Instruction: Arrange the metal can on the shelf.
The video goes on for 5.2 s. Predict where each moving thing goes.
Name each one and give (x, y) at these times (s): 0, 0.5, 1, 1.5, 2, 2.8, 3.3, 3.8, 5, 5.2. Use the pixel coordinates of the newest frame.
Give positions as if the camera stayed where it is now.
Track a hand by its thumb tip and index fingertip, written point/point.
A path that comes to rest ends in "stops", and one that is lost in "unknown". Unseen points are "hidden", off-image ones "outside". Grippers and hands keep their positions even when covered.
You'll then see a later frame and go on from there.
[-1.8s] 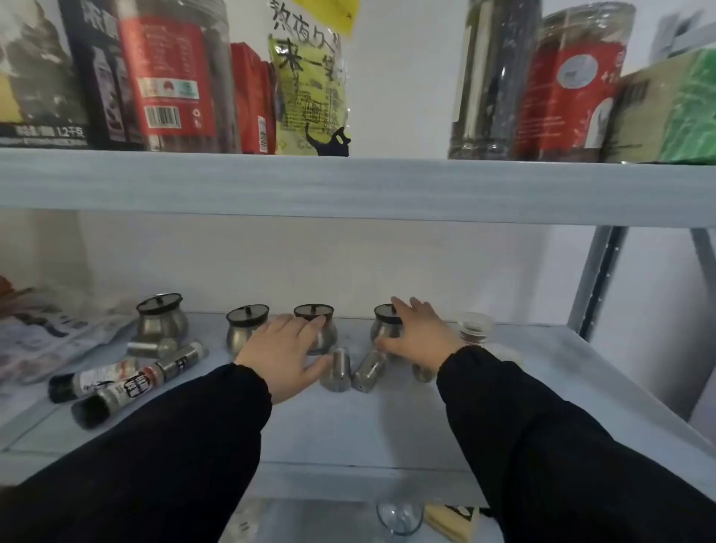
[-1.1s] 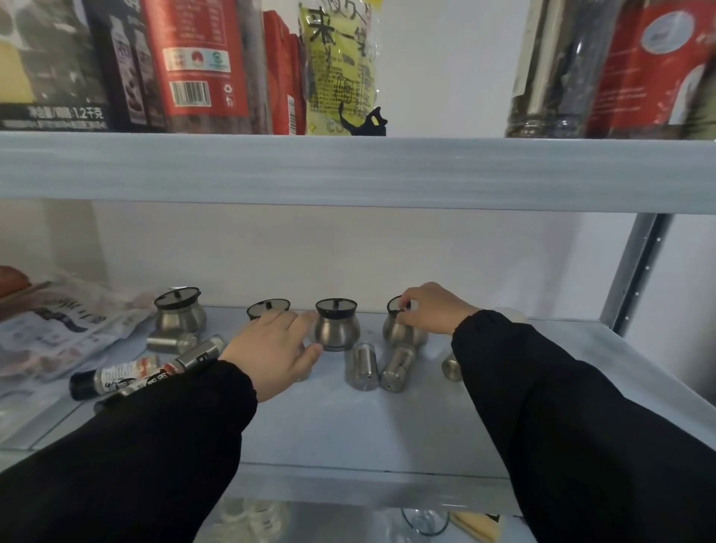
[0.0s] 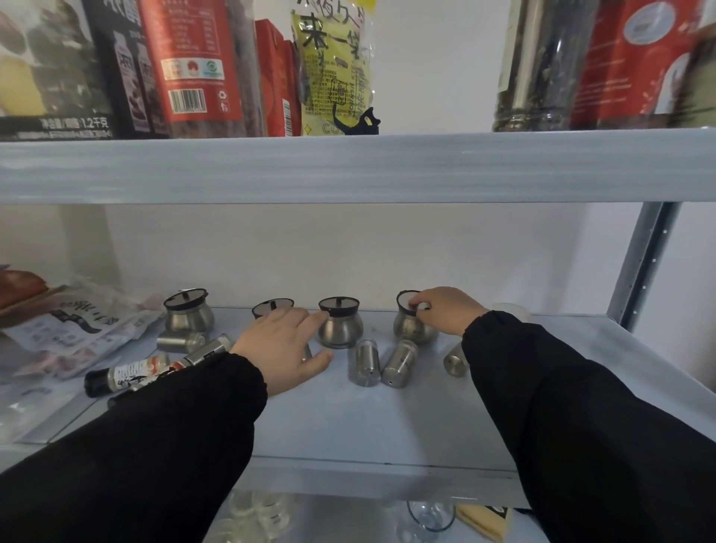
round steel pot with black-rimmed lid: (414, 320) (394, 314) stops
round steel pot with black-rimmed lid: (340, 321) (340, 321) (335, 327) (345, 326) (352, 322) (350, 316) (341, 318) (328, 308) stops
left hand: (327, 350)/(321, 313) (281, 348)/(279, 311) (214, 353)/(227, 322) (230, 340)/(243, 315) (252, 336)/(259, 309) (258, 333)/(263, 306) (250, 336)/(253, 309) (223, 314)/(226, 289) (154, 324)/(171, 299) (163, 326)/(181, 299)
right hand: (425, 309)/(411, 307) (347, 291)/(359, 256) (328, 312)/(329, 308) (338, 310)/(346, 311) (342, 310)/(347, 307) (358, 306)/(341, 300) (353, 305)/(336, 301) (332, 295)/(328, 280) (277, 310)/(272, 308) (278, 309)/(282, 307)

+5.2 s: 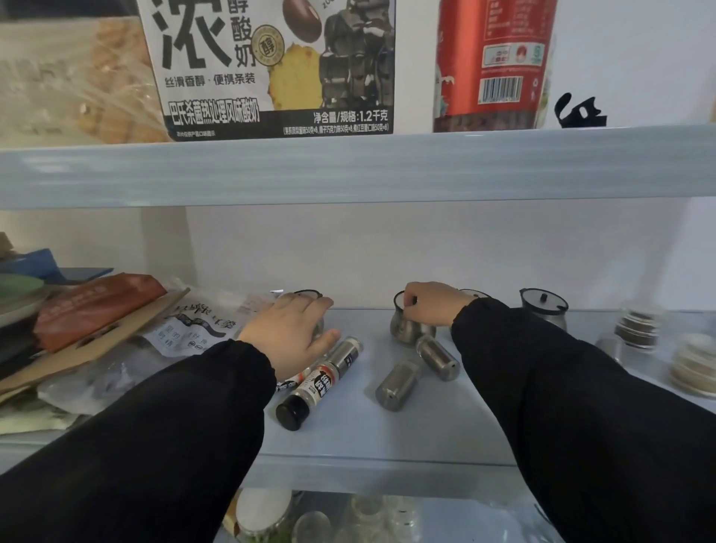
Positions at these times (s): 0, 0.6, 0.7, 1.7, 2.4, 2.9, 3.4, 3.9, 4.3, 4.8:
round steel pot with black-rimmed lid: (309, 305) (309, 305) (309, 305) (306, 313) (337, 317) (342, 318) stops
left hand: (335, 329)/(328, 301) (343, 336)/(332, 304) (344, 336)/(333, 304) (316, 299)/(297, 309) (316, 298)/(340, 305) (342, 307)/(347, 307) (326, 302)/(346, 304) (400, 307)/(402, 270) (470, 328)/(465, 286) (651, 378)/(616, 350)
right hand: (410, 310)/(410, 308) (421, 305)/(405, 305) (420, 306)/(404, 306) (383, 356)/(387, 303) (399, 361)/(403, 314) (408, 367)/(408, 321) (409, 373)/(409, 326) (430, 345)/(440, 286) (533, 344)/(542, 283) (702, 380)/(685, 314)

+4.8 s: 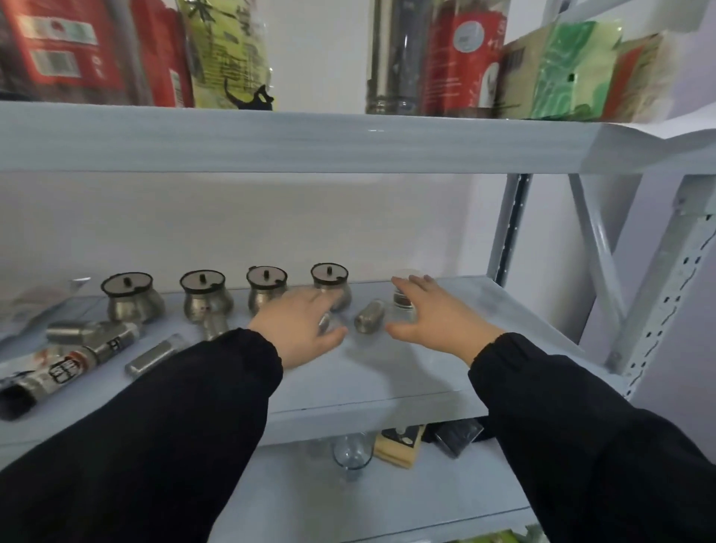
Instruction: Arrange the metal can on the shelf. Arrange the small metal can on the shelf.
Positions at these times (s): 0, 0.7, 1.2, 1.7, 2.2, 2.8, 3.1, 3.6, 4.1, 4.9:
small steel spice shaker: (369, 317) (367, 315) (365, 314) (372, 314) (363, 319) (362, 316) (360, 311) stops
left hand: (342, 328)/(334, 309) (244, 321)/(248, 294) (286, 320)/(294, 293) (319, 324)/(312, 305) (312, 332)/(307, 309) (303, 338)/(299, 316) (292, 338)/(289, 311) (266, 332)/(262, 304) (241, 343)/(243, 313) (243, 342)/(243, 313)
right hand: (387, 326)/(394, 276) (353, 316)/(350, 323) (360, 320)/(372, 305) (371, 312)/(367, 288) (356, 335)/(366, 306) (352, 333)/(366, 319) (349, 326)/(365, 313) (333, 308)/(334, 265) (320, 329)/(307, 327) (302, 337)/(314, 324)

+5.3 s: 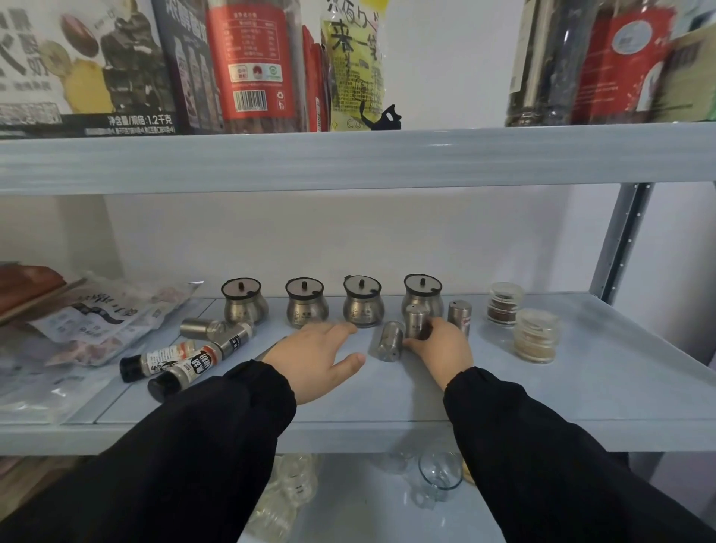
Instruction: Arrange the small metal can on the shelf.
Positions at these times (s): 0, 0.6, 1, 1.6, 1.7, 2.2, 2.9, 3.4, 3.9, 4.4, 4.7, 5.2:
small steel spice shaker: (389, 341) (389, 341) (389, 341) (379, 338) (373, 345) (387, 344) (383, 342) (373, 329) stops
left hand: (360, 352)/(354, 325) (361, 349)/(357, 323) (361, 348)/(357, 322) (328, 351)/(329, 330) (325, 352)/(327, 332) (326, 349)/(329, 325) (393, 330)/(396, 317) (377, 320)/(380, 308) (380, 315)/(384, 303) (332, 302)/(338, 290) (274, 317)/(282, 304) (327, 346)/(340, 324)
right hand: (406, 340)/(420, 334) (411, 367)/(404, 338) (405, 367)/(405, 339) (367, 358)/(375, 341) (375, 357)/(379, 348) (391, 343)/(381, 319) (431, 385)/(430, 343) (454, 394)/(445, 355) (457, 392)/(451, 351) (423, 351)/(415, 316) (335, 369)/(328, 335) (360, 370)/(356, 340)

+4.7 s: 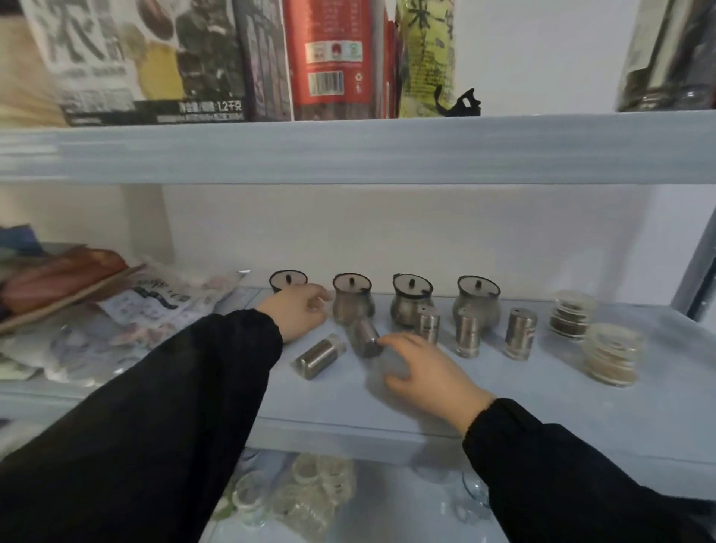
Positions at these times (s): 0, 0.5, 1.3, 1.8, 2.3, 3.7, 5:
small steel spice shaker: (365, 337) (370, 336) (366, 338) (374, 334) (380, 331) stops
small steel spice shaker: (319, 356) (319, 356) (319, 356) (319, 356) (319, 356) (310, 349) (320, 337)
left hand: (322, 313)/(330, 300) (375, 347)/(388, 325) (384, 321)/(370, 327) (379, 320)/(383, 303) (385, 317)/(388, 305) (328, 328)/(319, 319) (323, 322)/(330, 313)
right hand: (385, 374)/(377, 336) (412, 377)/(407, 344) (452, 385)/(450, 350) (473, 391)/(465, 355) (483, 393)/(477, 358) (411, 383)/(411, 340) (416, 400)/(417, 356)

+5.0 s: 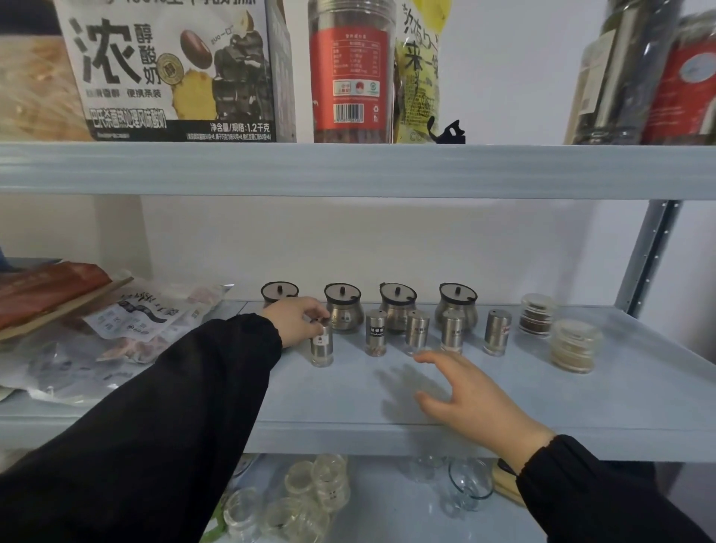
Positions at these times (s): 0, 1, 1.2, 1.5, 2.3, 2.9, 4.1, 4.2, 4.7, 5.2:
small steel spice shaker: (321, 341) (334, 333) stops
small steel spice shaker: hidden (274, 340) (274, 340) (274, 340) (284, 335) (288, 335) (280, 332) stops
small steel spice shaker: (234, 326) (234, 326) (234, 326) hidden hidden hidden (248, 332) (248, 332) (250, 326) (256, 326)
left hand: (322, 328)/(328, 319) (315, 293)/(318, 282) (263, 295)/(264, 290) (258, 337)/(262, 332) (289, 337)/(284, 324) (291, 315)/(303, 310) (233, 333)/(241, 322) (232, 338)/(241, 323) (256, 315)/(257, 307) (261, 312)/(266, 307)
right hand: (418, 392)/(415, 353) (407, 387)/(407, 349) (382, 383)/(380, 346) (351, 383)/(351, 346) (360, 384)/(361, 349) (361, 382)/(361, 347) (344, 380)/(342, 345) (340, 379)/(336, 345) (323, 374)/(321, 339) (329, 376)/(329, 341)

